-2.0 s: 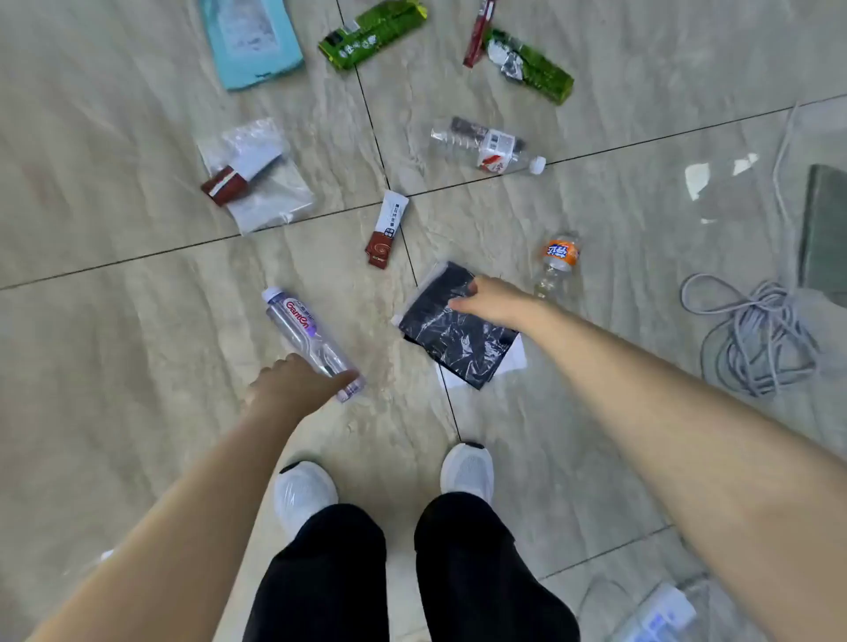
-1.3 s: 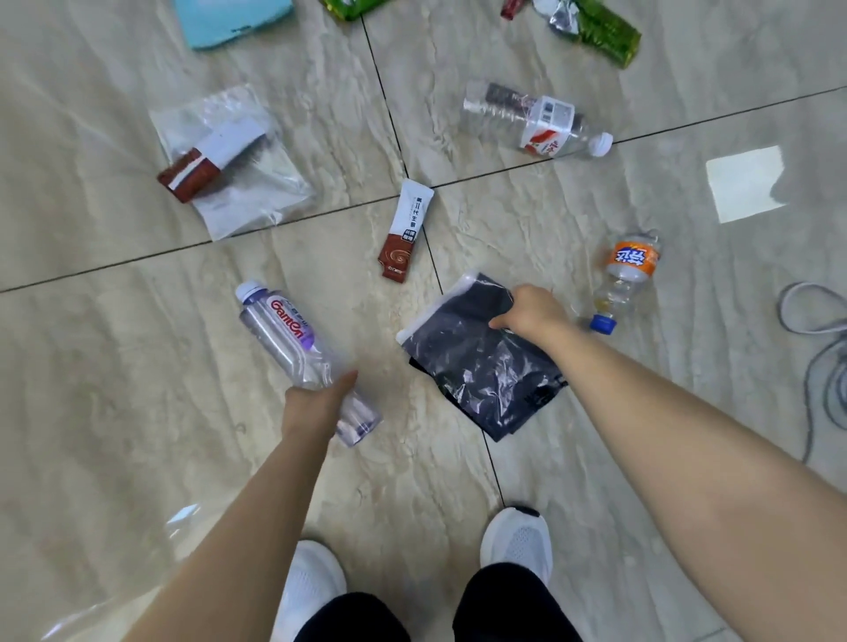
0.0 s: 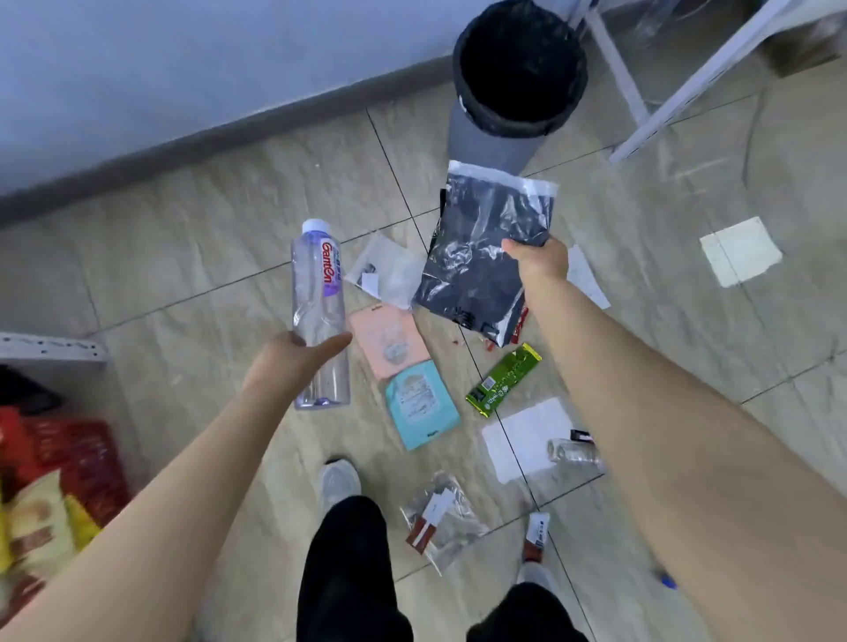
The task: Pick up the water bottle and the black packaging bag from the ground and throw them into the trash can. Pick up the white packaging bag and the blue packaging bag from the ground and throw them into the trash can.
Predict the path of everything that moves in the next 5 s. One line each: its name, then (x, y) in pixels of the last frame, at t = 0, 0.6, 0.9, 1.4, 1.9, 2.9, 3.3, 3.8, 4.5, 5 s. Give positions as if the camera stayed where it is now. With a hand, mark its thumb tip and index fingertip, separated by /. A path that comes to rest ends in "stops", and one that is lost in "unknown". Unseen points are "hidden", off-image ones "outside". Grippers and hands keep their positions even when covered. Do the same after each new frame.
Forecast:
clear Ganten water bottle: (320, 315) (417, 37) outside (491, 50) (532, 10) hidden hidden hidden hidden hidden
black plastic packaging bag: (484, 252) (549, 90) (566, 63) (552, 74) (540, 83) (532, 70) stops
frosted white zip bag: (386, 270) (386, 270) (386, 270) (386, 270) (386, 270) (386, 270) (386, 270) (385, 267) (406, 283) (429, 292)
light blue pouch: (421, 404) (421, 404) (421, 404) (421, 404) (421, 404) (421, 404) (421, 404) (424, 401) (454, 387) (409, 368)
left hand: (347, 333)/(313, 357) (441, 55)/(393, 85) (504, 1)/(458, 28) (507, 41)/(463, 71) outside/(483, 30) (438, 255)/(426, 234) (394, 290)/(401, 257) (393, 268)/(404, 234) (411, 272)/(415, 267) (429, 281)/(434, 279)
right hand: (499, 241)/(510, 239) (583, 43)/(589, 64) outside/(613, 1) (575, 19)/(587, 25) outside/(585, 22) (484, 295)/(487, 319) (434, 392)/(425, 426) (419, 400)/(395, 424) (428, 388)/(423, 392) (399, 356)/(368, 366)

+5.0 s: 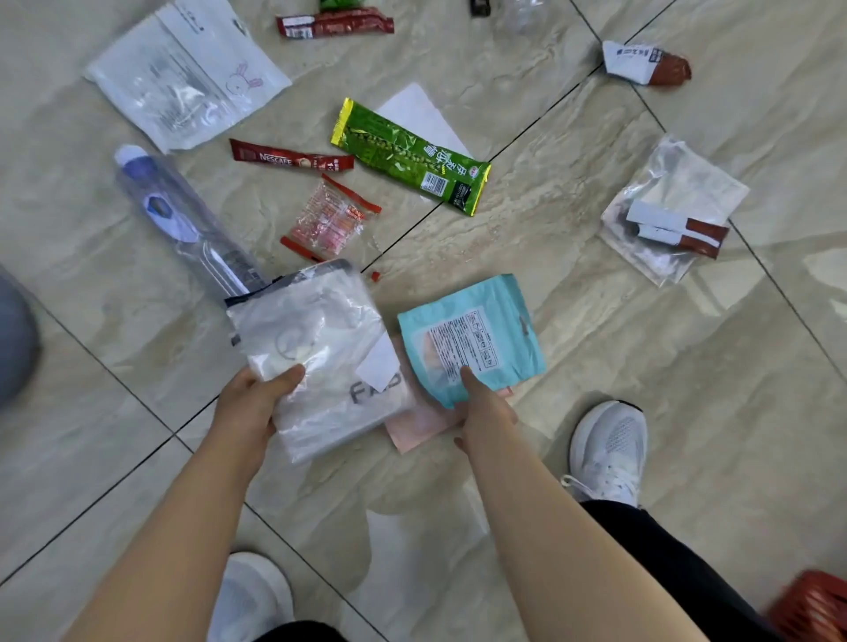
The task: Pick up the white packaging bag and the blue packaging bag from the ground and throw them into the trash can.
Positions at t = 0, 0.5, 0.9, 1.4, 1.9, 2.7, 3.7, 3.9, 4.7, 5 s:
frosted white zip bag: (324, 357) (257, 293) (260, 252) (231, 248) outside outside outside outside outside outside
light blue pouch: (470, 339) (448, 307) (400, 240) (352, 187) hidden outside outside outside stops
pink pouch: (426, 417) (397, 381) (401, 332) (422, 280) outside outside outside outside stops
purple-tinted water bottle: (185, 222) (185, 222) (151, 202) (75, 202) hidden outside outside outside outside outside
left hand: (303, 367)/(294, 356) (243, 296)/(232, 294) (229, 239)/(195, 277) (174, 239)/(165, 274) unknown
right hand: (457, 365)/(483, 404) (460, 356)/(468, 354) (439, 269)/(442, 271) (409, 198)/(407, 196) unknown

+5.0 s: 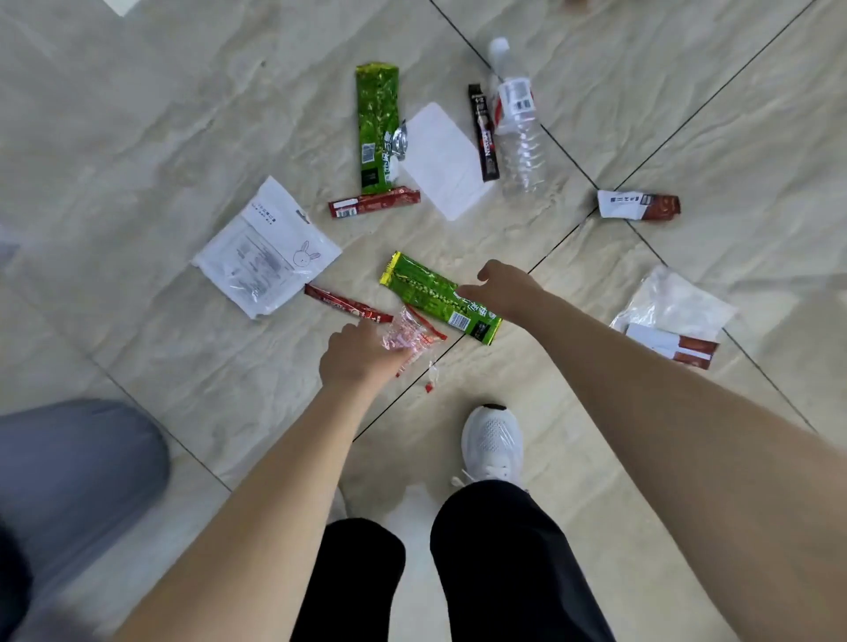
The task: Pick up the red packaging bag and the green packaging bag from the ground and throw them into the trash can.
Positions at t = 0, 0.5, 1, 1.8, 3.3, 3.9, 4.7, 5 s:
red and clear snack wrapper: (414, 335) (421, 348) (377, 302) (321, 299) outside outside hidden hidden
red coffee stick sachet: (348, 304) (348, 304) (322, 295) (310, 349) outside hidden hidden hidden
green wrapper with yellow ends: (441, 298) (438, 300) (419, 260) (364, 213) outside outside stops
left hand: (408, 344)/(372, 328) (400, 350)/(379, 342) (359, 312)/(353, 293) (316, 305)/(313, 309) outside outside (70, 173)/(47, 224) (233, 149)/(202, 182)
right hand: (455, 289)/(482, 285) (461, 314)/(473, 297) (442, 283)/(450, 283) (394, 219)/(401, 192) outside outside (186, 82)/(283, 102) (311, 54)/(369, 50)

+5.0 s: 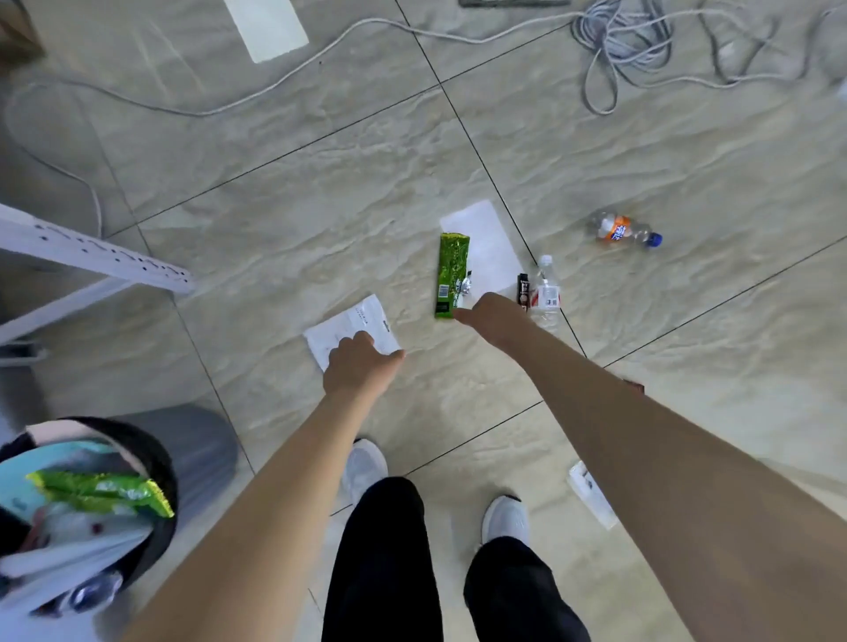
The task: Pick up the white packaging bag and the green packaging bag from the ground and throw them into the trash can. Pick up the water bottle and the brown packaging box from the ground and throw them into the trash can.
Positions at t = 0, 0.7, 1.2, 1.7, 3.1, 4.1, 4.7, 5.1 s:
white bag with rabbit print: (349, 334) (357, 344) (368, 346) (334, 363) (114, 532) (53, 543) (91, 530) (91, 530)
torn green foil wrapper: (451, 274) (452, 275) (445, 280) (380, 260) (80, 494) (95, 474) stops
left hand: (400, 346)/(371, 343) (357, 331)/(340, 307) (359, 331)/(355, 333) (315, 356)/(308, 356) (10, 598)/(21, 578) outside (475, 369)/(456, 340) (634, 358)/(613, 335)
right hand: (449, 310)/(478, 325) (462, 253)/(450, 231) (462, 273)/(468, 265) (403, 269)/(407, 266) (82, 491)/(98, 482) (71, 500)/(106, 443) (532, 348)/(551, 331) (701, 367)/(700, 363)

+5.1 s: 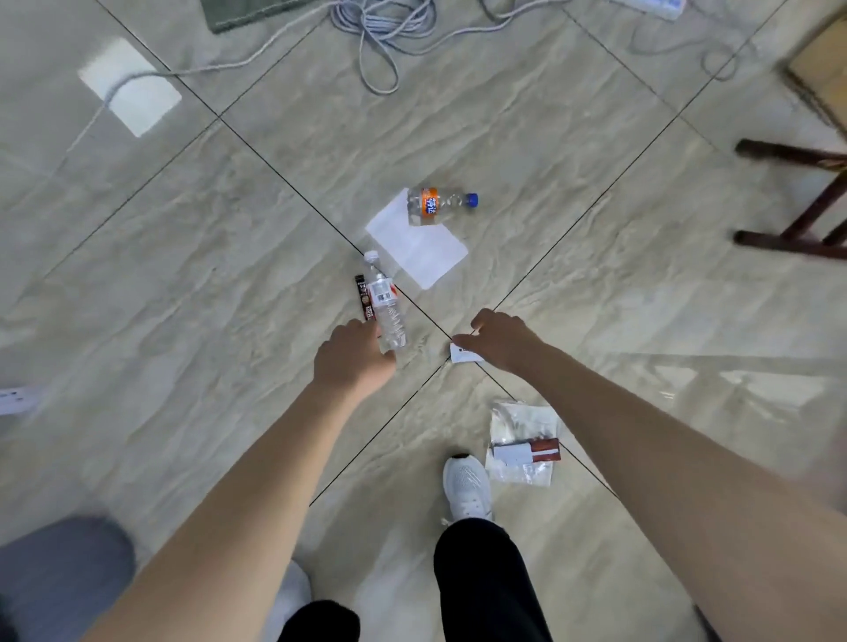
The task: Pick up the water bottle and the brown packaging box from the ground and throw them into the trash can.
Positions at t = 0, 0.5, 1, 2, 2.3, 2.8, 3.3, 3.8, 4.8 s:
clear bottle with red and white label: (384, 300) (384, 300) (384, 295) (151, 368) outside outside outside outside hidden
dark coffee stick sachet: (364, 298) (364, 298) (370, 280) (189, 404) outside outside hidden hidden hidden
flattened brown and white box: (464, 351) (464, 351) (480, 355) (306, 359) (21, 512) outside outside outside hidden
left hand: (386, 349)/(376, 329) (396, 314)/(365, 324) (412, 307)/(380, 305) (200, 362)/(185, 362) outside outside outside outside (90, 433)/(75, 385)
right hand: (456, 335)/(475, 326) (447, 322)/(463, 316) (474, 352)/(479, 329) (299, 338)/(312, 340) (7, 488)/(12, 493) outside outside outside (149, 338)/(195, 281)

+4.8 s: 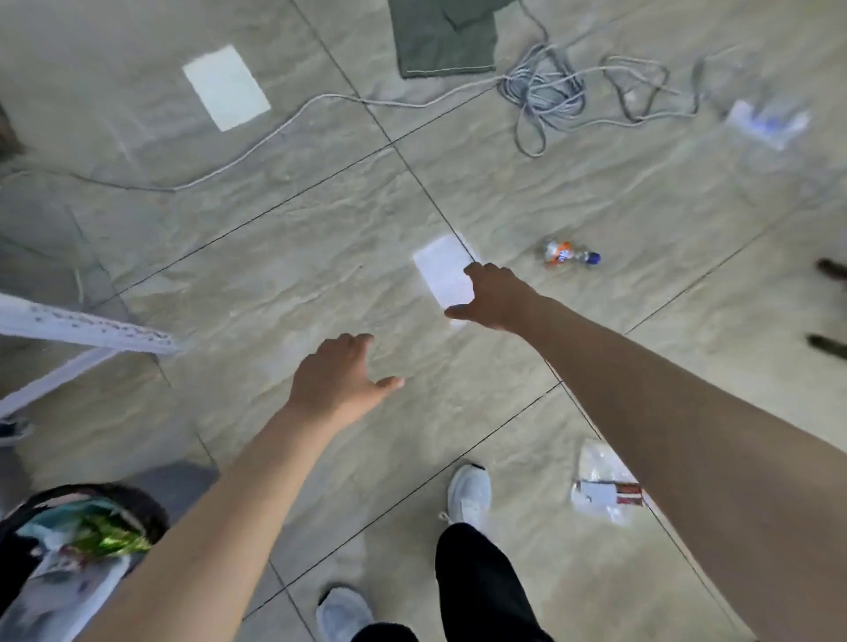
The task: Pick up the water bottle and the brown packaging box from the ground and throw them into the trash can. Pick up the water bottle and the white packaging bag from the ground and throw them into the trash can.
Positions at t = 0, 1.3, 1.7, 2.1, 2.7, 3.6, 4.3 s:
small Fanta bottle with blue cap: (570, 254) (578, 255) (584, 286) (651, 356) (610, 427) (622, 378) (336, 468)
clear bag with brown and white carton: (605, 483) (605, 483) (605, 483) (605, 483) (607, 480) (647, 447) (456, 458)
left hand: (403, 374)/(371, 334) (581, 267)/(579, 238) (595, 291)/(584, 277) (665, 367)/(656, 345) (615, 439)/(616, 416) (647, 400)/(621, 377) (361, 483)/(320, 478)
right hand: (444, 311)/(469, 275) (635, 310)/(650, 314) (636, 338)/(647, 349) (656, 421)/(663, 443) (618, 490)/(644, 512) (663, 469)/(680, 474) (488, 479)/(510, 472)

